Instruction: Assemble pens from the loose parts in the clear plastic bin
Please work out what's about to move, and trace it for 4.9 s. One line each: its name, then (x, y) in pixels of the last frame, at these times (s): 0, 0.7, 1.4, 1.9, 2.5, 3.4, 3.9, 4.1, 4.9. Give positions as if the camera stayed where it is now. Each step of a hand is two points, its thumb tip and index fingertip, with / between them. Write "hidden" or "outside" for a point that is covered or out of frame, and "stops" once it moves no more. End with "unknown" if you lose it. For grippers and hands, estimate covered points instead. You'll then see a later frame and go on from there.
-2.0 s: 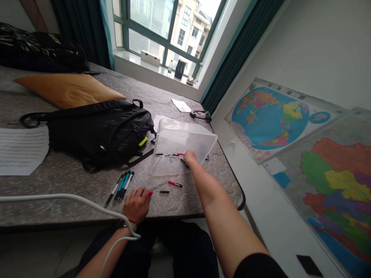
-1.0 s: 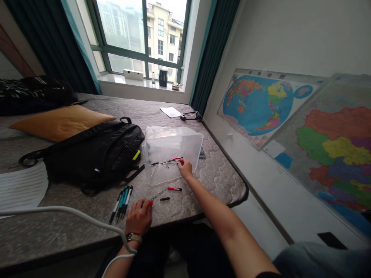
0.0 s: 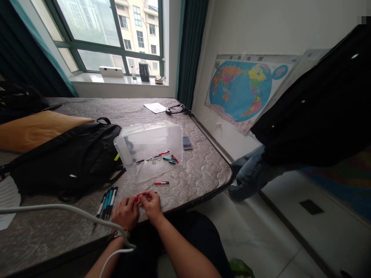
black pen grip: (153, 194) (153, 194) (150, 193) (143, 194) (151, 197) (147, 214) (150, 190) (145, 184) (142, 185)
right hand: (139, 196)/(140, 195) (135, 202)/(136, 196) (152, 196)/(150, 194) (141, 197)/(138, 197) (153, 192)/(152, 189) (146, 217)/(150, 213) (149, 194)/(150, 193) (146, 182)/(148, 182) (145, 165)/(143, 164)

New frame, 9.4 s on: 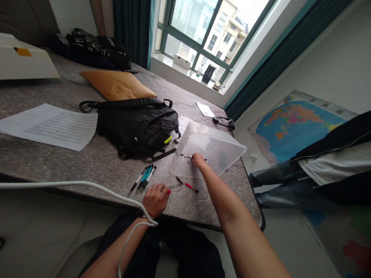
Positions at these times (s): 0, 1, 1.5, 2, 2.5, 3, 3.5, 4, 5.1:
right hand: (193, 161)/(191, 160) (184, 191)/(182, 188) (182, 192)/(180, 188) (181, 194)/(179, 190) (187, 195)/(183, 191) (186, 194)/(185, 191) (181, 196)/(182, 191) (179, 194)/(180, 187) (181, 194)/(178, 189)

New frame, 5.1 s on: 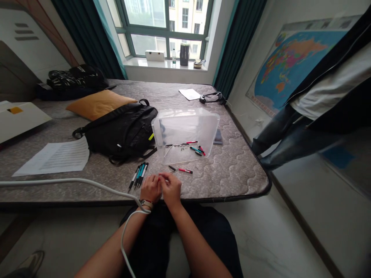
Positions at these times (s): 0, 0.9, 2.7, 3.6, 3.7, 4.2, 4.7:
right hand: (162, 177)/(159, 174) (183, 151)/(183, 150) (198, 152)/(198, 149) (164, 174)/(166, 169) (164, 174)/(166, 169) (164, 175)/(165, 169) (159, 179)/(159, 174)

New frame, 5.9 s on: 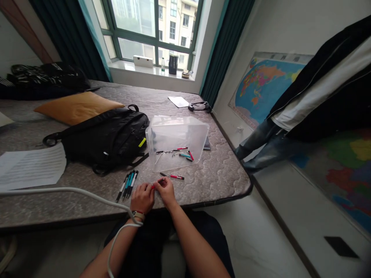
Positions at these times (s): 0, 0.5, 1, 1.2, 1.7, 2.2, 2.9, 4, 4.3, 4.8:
red pen barrel: (153, 186) (153, 186) (153, 184) (154, 183) (154, 188) (152, 191) (154, 188) (129, 189) (132, 187) (145, 189)
black pen grip: (159, 182) (160, 182) (160, 181) (161, 181) (162, 184) (162, 187) (161, 186) (126, 181) (132, 180) (148, 181)
thin pen refill: (172, 168) (172, 168) (172, 168) (172, 168) (172, 168) (172, 168) (172, 168) (180, 166) (178, 167) (164, 171)
left hand: (153, 189)/(153, 188) (154, 189)/(153, 189) (153, 189)/(152, 188) (154, 188)/(153, 187) (154, 192)/(153, 191) (153, 194)/(152, 192) (153, 193)/(153, 190) (130, 191)/(139, 192) (134, 190)/(141, 192) (146, 191)/(151, 193)
right hand: (155, 184)/(158, 180) (156, 185)/(158, 182) (157, 186)/(158, 180) (158, 185)/(159, 182) (157, 187)/(159, 186) (158, 190)/(161, 188) (160, 188)/(159, 186) (191, 172)/(190, 172) (186, 175)/(187, 173) (167, 171)/(167, 169)

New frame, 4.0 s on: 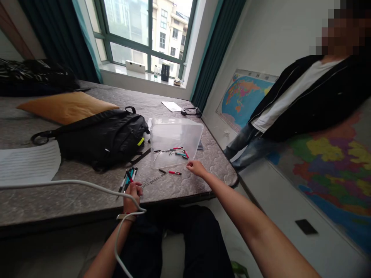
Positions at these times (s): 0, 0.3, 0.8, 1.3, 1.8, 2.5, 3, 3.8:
red pen barrel: (132, 182) (135, 181) (146, 183) (150, 182) (149, 183) (150, 183) stops
black pen grip: (129, 175) (134, 174) (150, 175) (153, 175) (152, 175) (154, 175) (156, 176) (157, 177)
thin pen refill: (176, 164) (174, 166) (162, 168) (157, 168) (156, 169) hidden hidden hidden
left hand: (134, 183)/(141, 186) (137, 182)/(143, 185) (148, 184)/(152, 186) (151, 184)/(153, 187) (151, 184)/(153, 186) (150, 184)/(153, 186) (154, 185)/(155, 186) (155, 185)/(155, 187)
right hand: (187, 168)/(186, 167) (183, 171)/(184, 169) (168, 164)/(167, 163) (157, 167)/(156, 166) (157, 167)/(157, 165) (157, 176)/(158, 174) (161, 170)/(160, 171) (160, 170)/(160, 172)

